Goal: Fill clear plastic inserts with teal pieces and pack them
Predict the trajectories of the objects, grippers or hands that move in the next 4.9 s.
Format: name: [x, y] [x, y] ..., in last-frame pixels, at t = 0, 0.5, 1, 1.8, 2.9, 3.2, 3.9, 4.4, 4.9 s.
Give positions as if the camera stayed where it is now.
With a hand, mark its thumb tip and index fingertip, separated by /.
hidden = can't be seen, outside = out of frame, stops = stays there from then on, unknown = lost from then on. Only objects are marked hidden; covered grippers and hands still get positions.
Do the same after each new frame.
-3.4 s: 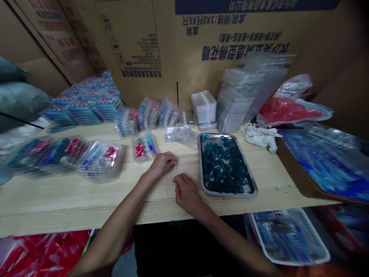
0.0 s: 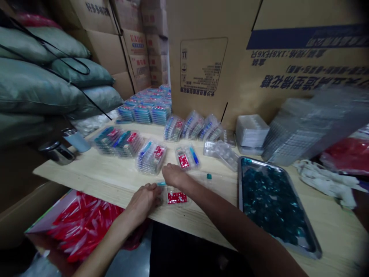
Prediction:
small pale green packet: hidden hidden hidden [144, 188] hidden hidden [149, 184] [148, 192] [150, 192]
left hand: [156, 198]/[159, 199] [155, 200]/[156, 204] [153, 202]/[157, 202] [146, 188]/[147, 183] [153, 201]/[157, 197] [154, 203]/[157, 206] [151, 185]/[150, 182] [147, 194]/[149, 185] [151, 194]/[153, 187]

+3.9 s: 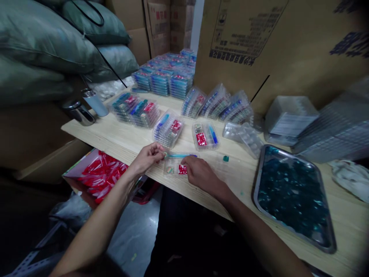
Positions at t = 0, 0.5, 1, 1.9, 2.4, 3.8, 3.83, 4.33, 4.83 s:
clear tray with blue pen and red pieces: [180, 165] [180, 165] [180, 165] [180, 165] [180, 165] [180, 165] [180, 165] [180, 165] [188, 162]
small pale green packet: [165, 155] [163, 161] [165, 163] [180, 157] [183, 155] [172, 163] [173, 164] hidden hidden
left hand: [167, 155]/[166, 153] [162, 164]/[164, 156] [167, 164]/[168, 158] [181, 157]/[180, 151] [183, 156]/[180, 150] [174, 164]/[173, 159] [173, 165]/[173, 160] [166, 167]/[173, 169] [174, 165]/[175, 170]
right hand: [188, 168]/[181, 166] [176, 174]/[170, 170] [172, 174]/[170, 169] [185, 159]/[183, 160] [188, 159]/[183, 151] [190, 171]/[182, 166] [190, 172]/[182, 167] [189, 175]/[182, 171] [189, 177]/[183, 174]

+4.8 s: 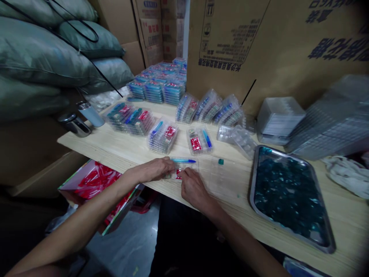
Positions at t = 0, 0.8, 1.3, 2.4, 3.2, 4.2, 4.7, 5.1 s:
clear tray with blue pen and red pieces: [182, 168] [182, 168] [189, 156] [195, 159] stops
clear tray with blue pen and red pieces: [199, 141] [199, 141] [199, 141] [213, 141] [221, 139] [266, 134] stops
small pale green packet: hidden hidden hidden hidden [198, 139] [208, 134] [211, 137] [209, 137]
left hand: [169, 172]/[170, 177] [166, 183]/[173, 179] [167, 166]/[176, 164] [195, 136]/[195, 136] [198, 136]/[196, 137] [209, 137]/[209, 134] [214, 137]/[211, 134] [214, 140]/[209, 135]
right hand: [185, 183]/[179, 180] [185, 182]/[179, 181] [206, 175]/[199, 172] unknown

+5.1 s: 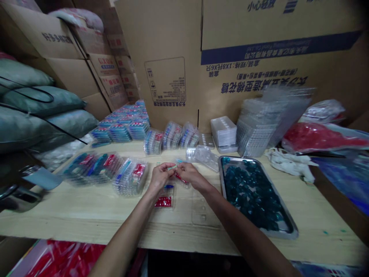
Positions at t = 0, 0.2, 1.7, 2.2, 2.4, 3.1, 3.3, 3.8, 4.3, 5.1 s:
small pale green packet: [175, 168] [167, 170] [170, 174] [169, 176] [170, 176] [174, 175] [174, 175] [171, 169] [171, 169] hidden
left hand: [179, 170]/[175, 166] [171, 171]/[169, 165] [171, 176]/[171, 168] [170, 180]/[171, 170] [172, 180]/[172, 171] [175, 175]/[172, 173] [176, 176]/[174, 174] [169, 170]/[167, 166] [170, 168]/[171, 166] [165, 172]/[172, 169]

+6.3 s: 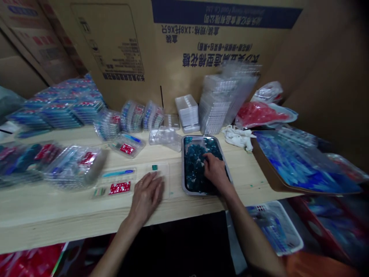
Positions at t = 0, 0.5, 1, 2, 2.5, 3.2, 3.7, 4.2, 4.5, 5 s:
clear plastic insert: [158, 181] [158, 181] [158, 181] [156, 182] [155, 182] [163, 174] [161, 173] [157, 171] [162, 176] [162, 176]
small teal square piece: hidden [180, 168] [162, 177] [152, 172] [149, 171] [155, 167] [158, 165] [147, 168] [155, 169] [155, 169]
left hand: [161, 186]/[164, 180] [181, 171]/[178, 169] [165, 178]/[162, 172] [151, 172]/[156, 171] [146, 169]/[152, 167] [158, 172]/[163, 170] [167, 191]/[178, 183] [163, 181]/[166, 174] [165, 180]/[167, 175] [165, 195]/[176, 194]
right hand: [206, 161]/[203, 157] [182, 175]/[175, 163] [174, 181]/[162, 179] [198, 169]/[196, 167] [198, 168]/[197, 166] [186, 167]/[184, 165] [192, 171]/[190, 169] [172, 184]/[169, 176] [172, 183]/[165, 181] [242, 161]/[237, 151]

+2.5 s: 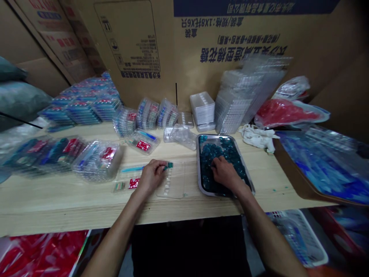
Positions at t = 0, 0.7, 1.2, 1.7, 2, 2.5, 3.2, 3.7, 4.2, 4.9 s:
clear plastic insert: [171, 178] [179, 171] [177, 170] [173, 168] [178, 173] stops
small teal square piece: [166, 167] [171, 164] [175, 162] [164, 164] [171, 166] stops
left hand: [163, 166]/[168, 164] [175, 168]/[179, 167] [183, 188]/[194, 181] [180, 178]/[183, 171] [183, 177]/[185, 172] [182, 192]/[193, 192] [206, 162]/[211, 157] [165, 173]/[168, 169] [173, 173]/[177, 173] [197, 156]/[194, 156]
right hand: [214, 167]/[213, 165] [204, 165]/[201, 163] [210, 170]/[207, 168] [189, 181]/[185, 173] [189, 181]/[182, 178] [265, 162]/[259, 151] [228, 164]/[229, 158] [204, 160]/[201, 152] [207, 151]/[204, 151] [198, 159]/[193, 154]

